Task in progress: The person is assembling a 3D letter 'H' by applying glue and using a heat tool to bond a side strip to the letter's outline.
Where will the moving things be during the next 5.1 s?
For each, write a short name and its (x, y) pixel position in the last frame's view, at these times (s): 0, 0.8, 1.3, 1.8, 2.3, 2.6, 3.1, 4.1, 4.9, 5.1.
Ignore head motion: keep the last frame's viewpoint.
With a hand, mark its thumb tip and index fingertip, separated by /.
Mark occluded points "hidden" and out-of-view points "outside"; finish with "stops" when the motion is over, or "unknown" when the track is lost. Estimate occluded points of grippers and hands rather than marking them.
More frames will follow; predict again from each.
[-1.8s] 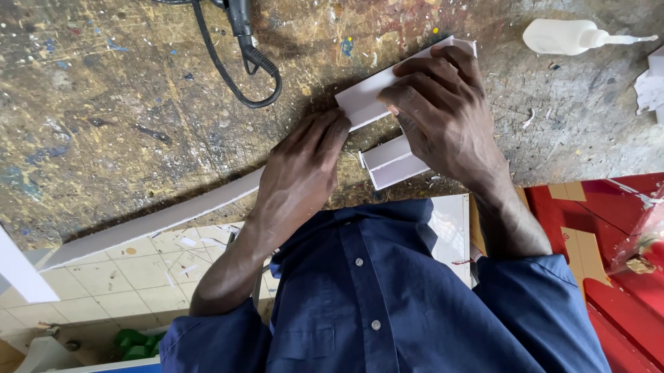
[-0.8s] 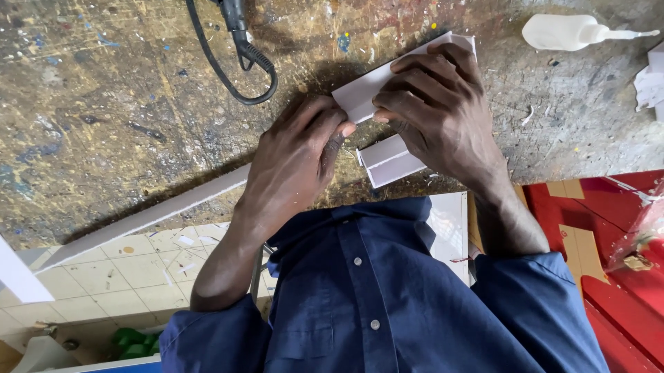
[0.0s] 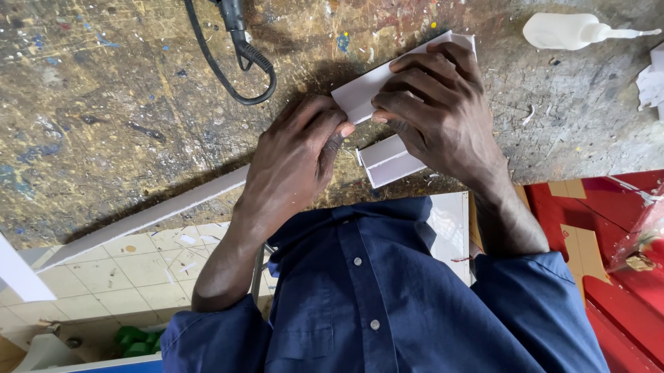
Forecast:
white 3D letter H: (403, 114) (402, 113) (400, 115) (398, 120) (398, 122) (414, 124) (423, 127) (416, 126) (415, 129) (417, 133)
long white side strip: (174, 205) (174, 206) (171, 210) (162, 217) (159, 216) (155, 223) (171, 221) (169, 215) (157, 227) (156, 236)
black corded heat tongs: (232, 12) (232, 12) (232, 12) (232, 12) (232, 12) (232, 12) (232, 12) outside (607, 20) (536, 131)
left hand: (335, 142)/(343, 127) (335, 139)/(343, 127) (335, 141)/(360, 113) (337, 136)/(362, 110) (339, 139)/(363, 111) (342, 129)/(365, 121) (347, 128)/(375, 116) (347, 128)/(365, 111) (348, 127)/(350, 106) (347, 131)/(346, 121)
right hand: (374, 107)/(378, 101) (371, 110)/(380, 101) (379, 110)/(372, 86) (399, 97)/(384, 90) (393, 112)/(382, 73) (384, 163)/(391, 105) (386, 167)/(400, 114) outside (537, 94)/outside (467, 155)/(505, 111)

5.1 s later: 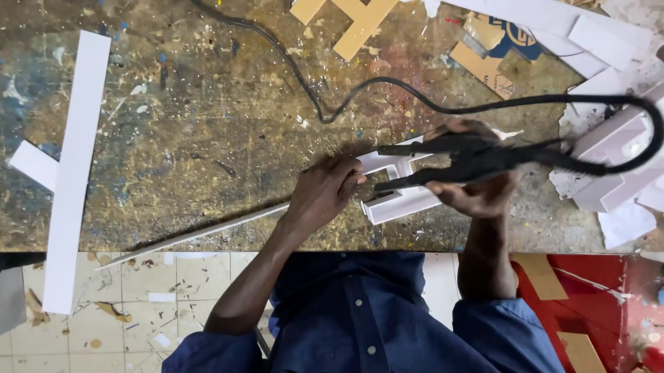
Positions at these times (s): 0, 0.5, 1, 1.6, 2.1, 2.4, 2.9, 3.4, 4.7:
white 3D letter H: (403, 180) (398, 173) (398, 169) (399, 149) (405, 151) (405, 150) (403, 152) (399, 147) (396, 152)
long white side strip: (216, 228) (219, 220) (218, 223) (221, 202) (224, 202) (222, 203) (221, 207) (220, 203) (221, 212)
black corded heat tongs: (462, 161) (430, 173) (415, 184) (411, 169) (407, 166) (403, 161) (401, 167) (399, 168) (399, 183)
left hand: (359, 174)/(358, 172) (353, 183)/(352, 175) (346, 186)/(350, 183) (349, 163)/(351, 169) (345, 170)/(352, 168) (346, 171)/(354, 167) (345, 180)/(354, 160) (344, 172)/(353, 156) (353, 164)/(354, 167)
right hand: (428, 174)/(443, 148) (399, 186)/(417, 147) (386, 207)/(398, 162) (384, 198)/(395, 142) (385, 199)/(394, 142) (379, 192)/(393, 137) (378, 201)/(391, 146) (377, 196)/(386, 149) (380, 170)/(374, 163)

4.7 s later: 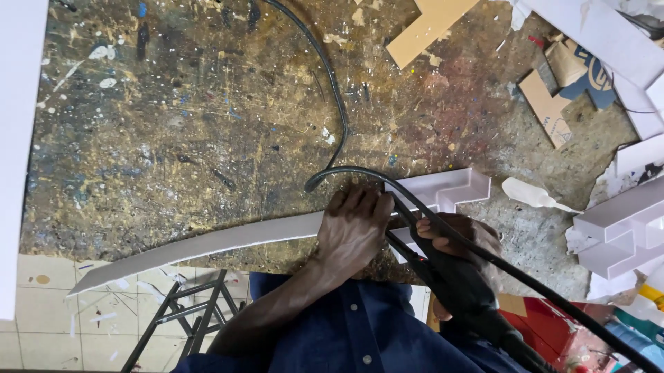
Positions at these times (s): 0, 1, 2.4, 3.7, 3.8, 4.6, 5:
white 3D letter H: (436, 203) (443, 199) (457, 245) (434, 222) stops
long white side strip: (216, 241) (218, 239) (217, 229) (216, 197) (214, 196) (216, 111) (220, 101)
black corded heat tongs: (452, 276) (447, 270) (416, 214) (461, 269) (459, 264) stops
left hand: (382, 204)/(382, 206) (389, 208)/(398, 184) (392, 199)/(416, 179) (376, 189)/(414, 178) (370, 192)/(419, 172) (390, 198)/(407, 179) (394, 197)/(415, 166)
right hand: (428, 247)/(422, 237) (424, 304)/(428, 235) (429, 290)/(489, 233) (488, 315)/(455, 238) (488, 308)/(458, 236) (498, 318)/(459, 238) (508, 314)/(460, 239)

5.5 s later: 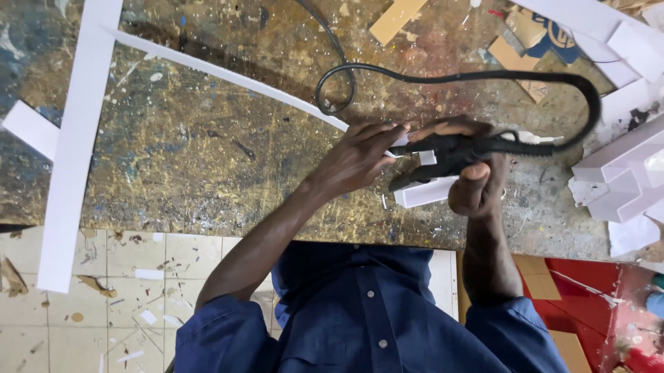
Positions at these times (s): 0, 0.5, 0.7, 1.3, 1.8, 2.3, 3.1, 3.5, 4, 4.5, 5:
white 3D letter H: (430, 164) (443, 162) (442, 164) (446, 163) (430, 132) (426, 135) (426, 131) (427, 132) (429, 132) (429, 134) (426, 137)
long white side strip: (247, 83) (253, 86) (256, 88) (264, 93) (263, 88) (270, 96) (254, 91) stops
black corded heat tongs: (448, 157) (450, 34) outside (502, 34) stops
left hand: (395, 160)/(407, 128) (375, 148)/(396, 132) (375, 151)/(393, 143) (372, 150)/(385, 144) (370, 162)/(383, 161) (373, 173)/(383, 172) (368, 174)/(383, 170) (377, 180)/(379, 175) (374, 174)/(373, 179) (380, 172)/(372, 177) (374, 175)/(367, 177)
right hand: (487, 170)/(443, 131) outside/(456, 2) outside (417, 167)/(417, 149) (409, 157)/(402, 161) (405, 167)/(401, 165) (404, 163)/(400, 159) (402, 164)/(397, 159) (402, 163)/(398, 159) (393, 177)/(388, 153) (534, 158)/(566, 157)

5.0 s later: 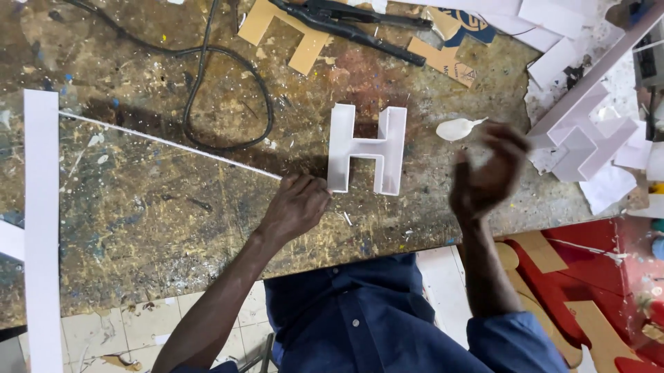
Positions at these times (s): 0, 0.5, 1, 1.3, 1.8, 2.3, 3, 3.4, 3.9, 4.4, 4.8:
long white side strip: (189, 148) (198, 150) (190, 148) (198, 149) (203, 151) (200, 153) (197, 152) (201, 151) (188, 147) (192, 150) (182, 150)
small translucent glue bottle: (455, 128) (456, 110) (363, 142) (356, 160) (346, 163) (344, 162) (336, 157) (356, 158) (470, 127) (474, 127) (475, 127)
left hand: (327, 196)/(321, 200) (324, 195)/(321, 201) (323, 196)/(321, 207) (327, 198)/(326, 199) (332, 200)/(333, 199) (334, 203)/(335, 201) (332, 198)/(333, 198) (333, 199)/(329, 200) (328, 194)/(327, 202) stops
right hand: (451, 149)/(482, 140) (448, 115)/(455, 95) (348, 149)/(348, 128) (334, 168)/(341, 144) (325, 169)/(336, 150) (321, 168)/(333, 148) (314, 164)/(327, 146) (338, 160)/(341, 146) (454, 127)/(467, 113) (452, 131)/(475, 121) (405, 100)/(416, 98)

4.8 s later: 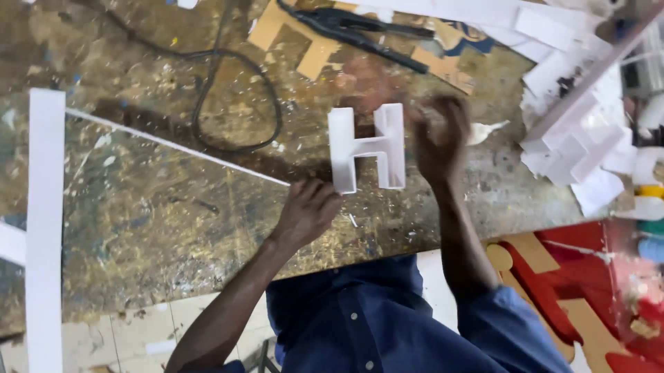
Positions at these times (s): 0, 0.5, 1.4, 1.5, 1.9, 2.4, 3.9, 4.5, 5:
white 3D letter H: (367, 147) (367, 147) (384, 116) (384, 116) (386, 110) (389, 107) (381, 95) (383, 99) (381, 102)
long white side strip: (195, 153) (208, 157) (218, 154) (219, 151) (214, 151) (216, 152) (215, 150) (213, 155) (209, 149)
black corded heat tongs: (353, 27) (364, 26) (464, 165) (458, 160) (440, 153) (412, 122) (387, 132) (403, 156) (404, 159)
left hand: (335, 203)/(333, 205) (339, 201)/(342, 195) (353, 175)/(355, 172) (353, 172)/(357, 170) (351, 166)/(359, 162) (353, 173)/(364, 153) (356, 162)/(364, 138) (360, 165)/(371, 138) (360, 151)/(363, 133)
right hand: (414, 108)/(425, 106) (339, 36)/(346, 9) (415, 197)/(422, 153) (418, 197)/(419, 166) (413, 201)/(419, 134) (418, 180)/(414, 118) (393, 171)/(384, 151) (405, 201)/(390, 158) (393, 193)/(398, 142)

